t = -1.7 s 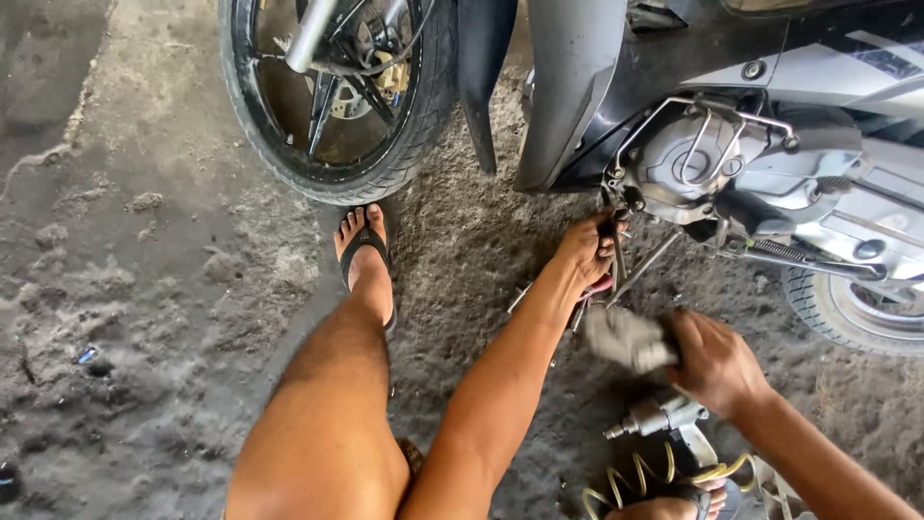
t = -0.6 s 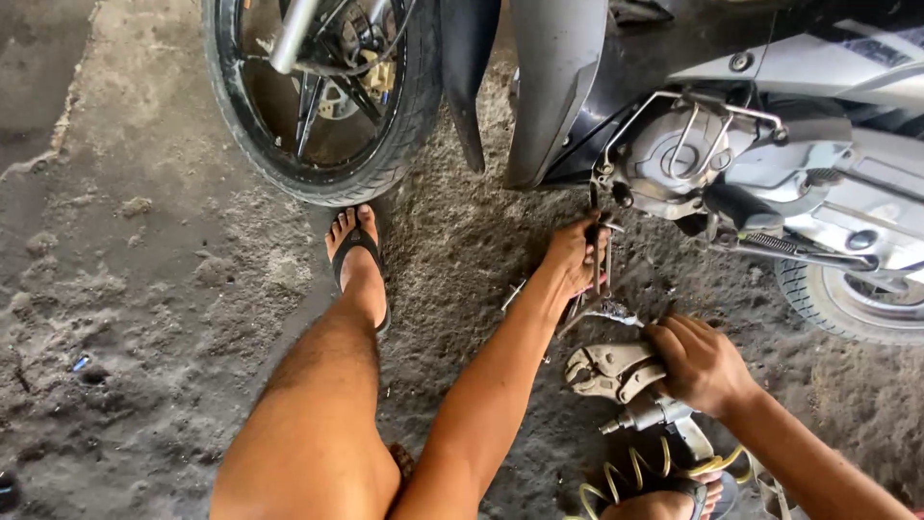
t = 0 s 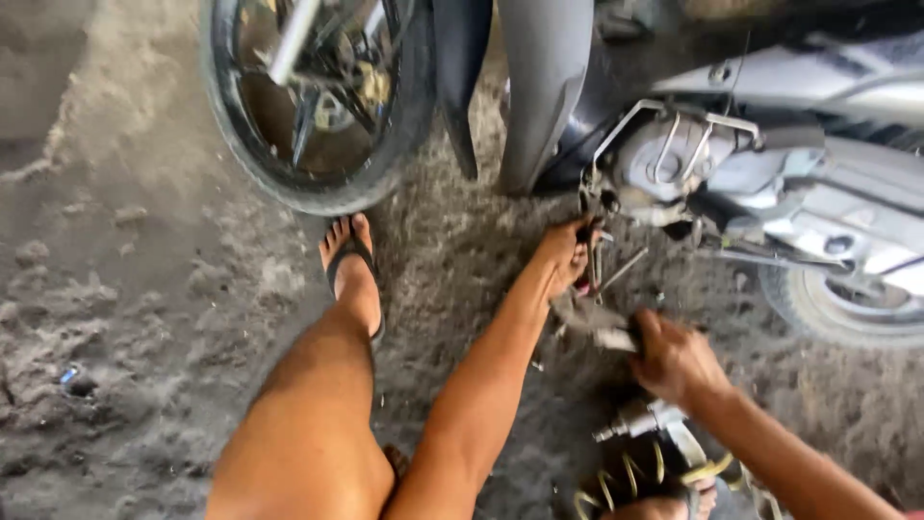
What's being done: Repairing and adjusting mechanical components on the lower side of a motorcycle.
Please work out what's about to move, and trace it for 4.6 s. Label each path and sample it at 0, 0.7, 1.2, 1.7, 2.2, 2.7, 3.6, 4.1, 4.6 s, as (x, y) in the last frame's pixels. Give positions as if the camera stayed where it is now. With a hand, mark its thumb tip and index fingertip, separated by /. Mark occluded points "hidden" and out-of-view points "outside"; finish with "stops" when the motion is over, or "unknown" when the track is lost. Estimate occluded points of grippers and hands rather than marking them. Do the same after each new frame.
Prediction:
metal locking pliers: (609, 329) (601, 361) (597, 365) (600, 351) (616, 375) (572, 429) (514, 447) stops
long T-handle socket wrench: (593, 260) (592, 267) (585, 266) (581, 265) (553, 281) (480, 280) (449, 290) stops
dirty tan starter motor: hidden hidden hidden hidden (632, 251) (632, 251) (574, 270) (564, 279) (586, 259)
left hand: (588, 220)/(595, 229) (588, 220)/(596, 227) (583, 219)/(588, 226) (583, 215)/(587, 221) (562, 233)/(557, 242) (496, 260)/(484, 265) (578, 263)/(559, 251) (585, 279)/(540, 271) (589, 290)/(579, 272)
right hand: (627, 359)/(640, 326) (622, 372)/(628, 349) (616, 374)/(620, 342) (628, 362)/(630, 318) (637, 388)/(639, 360) (589, 444)/(605, 446) (598, 349)/(602, 347) (604, 302)/(602, 300) (580, 257)/(582, 262)

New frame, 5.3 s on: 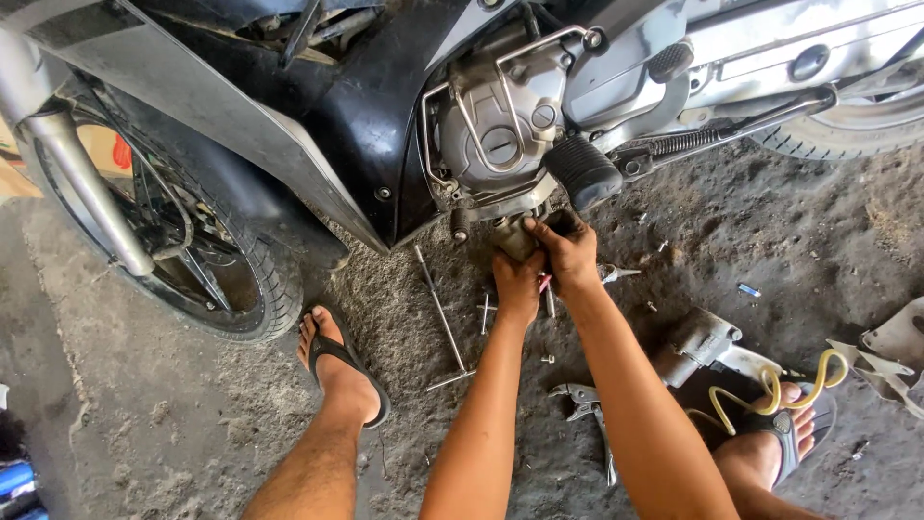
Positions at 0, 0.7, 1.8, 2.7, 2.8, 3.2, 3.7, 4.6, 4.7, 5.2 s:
dirty tan starter motor: (517, 238) (517, 239) (538, 254) (532, 235) (542, 246) (517, 232) (520, 232) (535, 228) (536, 227) (547, 241)
left hand: (541, 249)/(527, 241) (534, 246)/(524, 243) (529, 231)/(539, 242) (559, 217)/(528, 234) (525, 223)/(541, 231) (553, 244)/(533, 235) (545, 246)/(521, 236) (565, 236)/(540, 218) (564, 235)/(541, 219) (527, 228)/(529, 235)
right hand: (519, 220)/(534, 228) (522, 211)/(538, 233) (526, 217)/(542, 220) (533, 196)/(547, 208) (533, 194)/(550, 205) (534, 194)/(546, 189) (527, 204)/(539, 209) (548, 196)/(546, 203) (550, 195)/(546, 203) (549, 198)/(549, 196)

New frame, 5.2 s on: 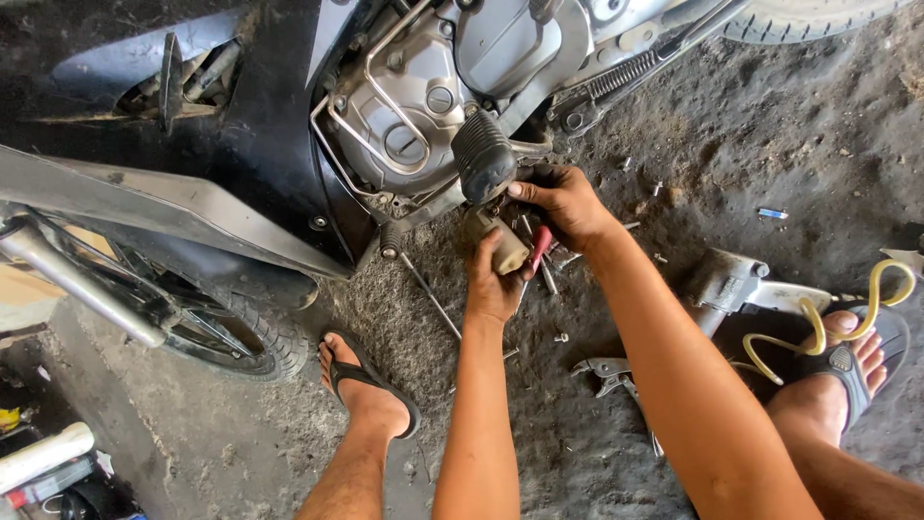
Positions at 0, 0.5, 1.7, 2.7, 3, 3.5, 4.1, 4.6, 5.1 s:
metal locking pliers: (616, 381) (616, 381) (616, 381) (616, 381) (616, 381) (616, 381) (616, 381) (623, 393) (597, 435)
dirty tan starter motor: (501, 243) (506, 237) (498, 235) (497, 238) (483, 239) (481, 238) (478, 239) (488, 239) (489, 238)
left hand: (496, 225)/(506, 230) (481, 217)/(507, 240) (508, 241)/(494, 230) (513, 247)/(494, 234) (468, 237)/(450, 240) (479, 223)/(461, 231) (478, 221)/(452, 226) (476, 225)/(461, 224) (499, 227)/(468, 223)
right hand: (510, 190)/(515, 185) (500, 193)/(520, 186) (507, 208)/(513, 206) (510, 207)/(513, 203) (519, 204)/(518, 202) (522, 210)/(517, 199) (572, 281)/(573, 274) (662, 367)/(660, 370) (637, 412)/(609, 407)

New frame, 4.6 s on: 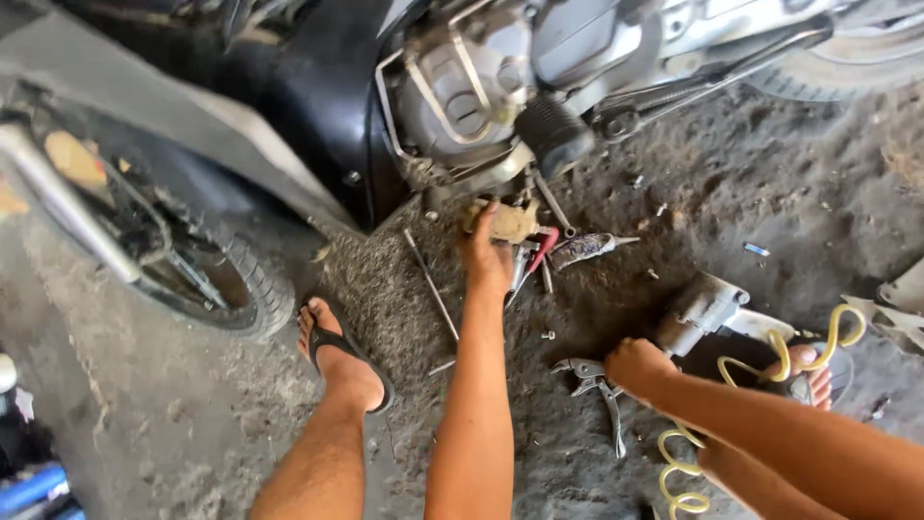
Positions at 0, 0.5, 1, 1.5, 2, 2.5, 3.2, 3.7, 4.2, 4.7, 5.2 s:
metal locking pliers: (601, 390) (585, 424) (568, 456) (548, 430) (579, 384) (645, 372) (651, 306) (641, 293) (626, 283) (615, 280) (611, 276)
dirty tan starter motor: (504, 221) (508, 220) (511, 216) (512, 217) (523, 230) (524, 233) (533, 226) (544, 233) stops
left hand: (498, 205)/(477, 204) (524, 209)/(485, 203) (522, 219)/(506, 201) (522, 223)/(490, 199) (553, 223)/(516, 215) (542, 234)/(512, 215) (533, 233)/(517, 206) (550, 239)/(541, 225) (551, 246)/(564, 235) (555, 245)/(564, 225) (576, 264)/(556, 258)
right hand: (635, 371)/(632, 373) (616, 407)/(590, 401) (600, 446)/(570, 422) (546, 456)/(530, 414) (609, 410)/(575, 382) (665, 411)/(663, 406) (666, 362)/(644, 351) (628, 343)/(603, 334) (610, 335)/(585, 317) (595, 324)/(570, 314) (592, 317)/(567, 314)

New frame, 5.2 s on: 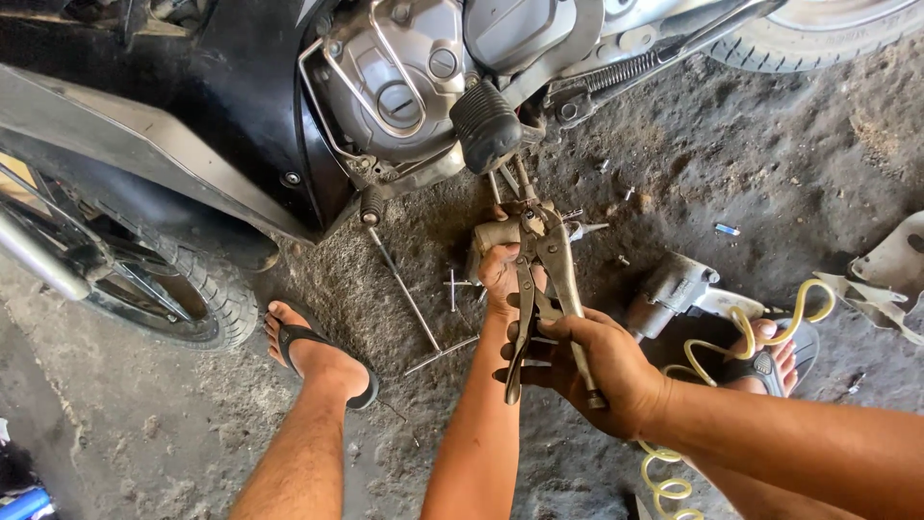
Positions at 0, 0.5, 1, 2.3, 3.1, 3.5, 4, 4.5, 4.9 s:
metal locking pliers: (549, 293) (548, 295) (572, 298) (586, 258) (605, 246) (601, 227) (603, 224) (602, 219) (612, 221)
dirty tan starter motor: (502, 235) (499, 235) (493, 235) (491, 221) stops
left hand: (543, 263)/(522, 257) (512, 254)/(496, 208) (514, 234)/(489, 221) (455, 190)/(485, 190) (443, 196)/(452, 155) (476, 197)/(479, 177) (476, 189)/(468, 155) (481, 182)/(474, 149) (475, 199)/(475, 172)
right hand: (551, 324)/(528, 321) (553, 333)/(525, 318) (576, 343)/(551, 330) (618, 312)/(625, 325) (649, 274)/(655, 276) (647, 244)/(638, 241) (649, 240)/(635, 227) (661, 235)/(639, 244) (666, 230)/(647, 218)

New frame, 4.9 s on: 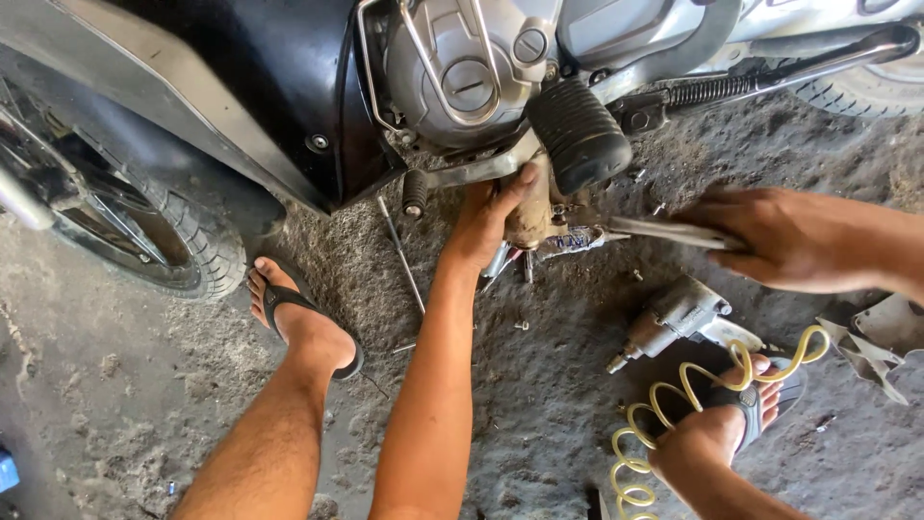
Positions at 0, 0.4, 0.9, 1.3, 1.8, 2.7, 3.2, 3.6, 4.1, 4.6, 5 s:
metal locking pliers: (657, 230) (656, 199) (645, 206) (653, 252) (645, 307) (633, 278) (631, 276) (631, 276) (629, 276) stops
dirty tan starter motor: (528, 207) (521, 209) (533, 211) (541, 230) (604, 201) (597, 209) stops
left hand: (530, 184)/(522, 150) (498, 187)/(509, 154) (495, 201)/(543, 187) (498, 208)/(546, 206) (609, 235)/(609, 218) (596, 226)/(593, 225) (588, 232)/(590, 227) (588, 236)/(592, 232) (585, 233)/(585, 233) (584, 235)/(593, 225) (595, 233)/(598, 219)
right hand: (715, 250)/(694, 233) (717, 133)/(682, 112) (690, 150)/(673, 139) (695, 297)/(680, 266) (658, 355)/(640, 337) (608, 324)/(618, 296) (618, 318)/(617, 315) (628, 312)/(628, 303) (612, 319)/(614, 302) (595, 305)/(610, 299) (596, 300)/(610, 292)

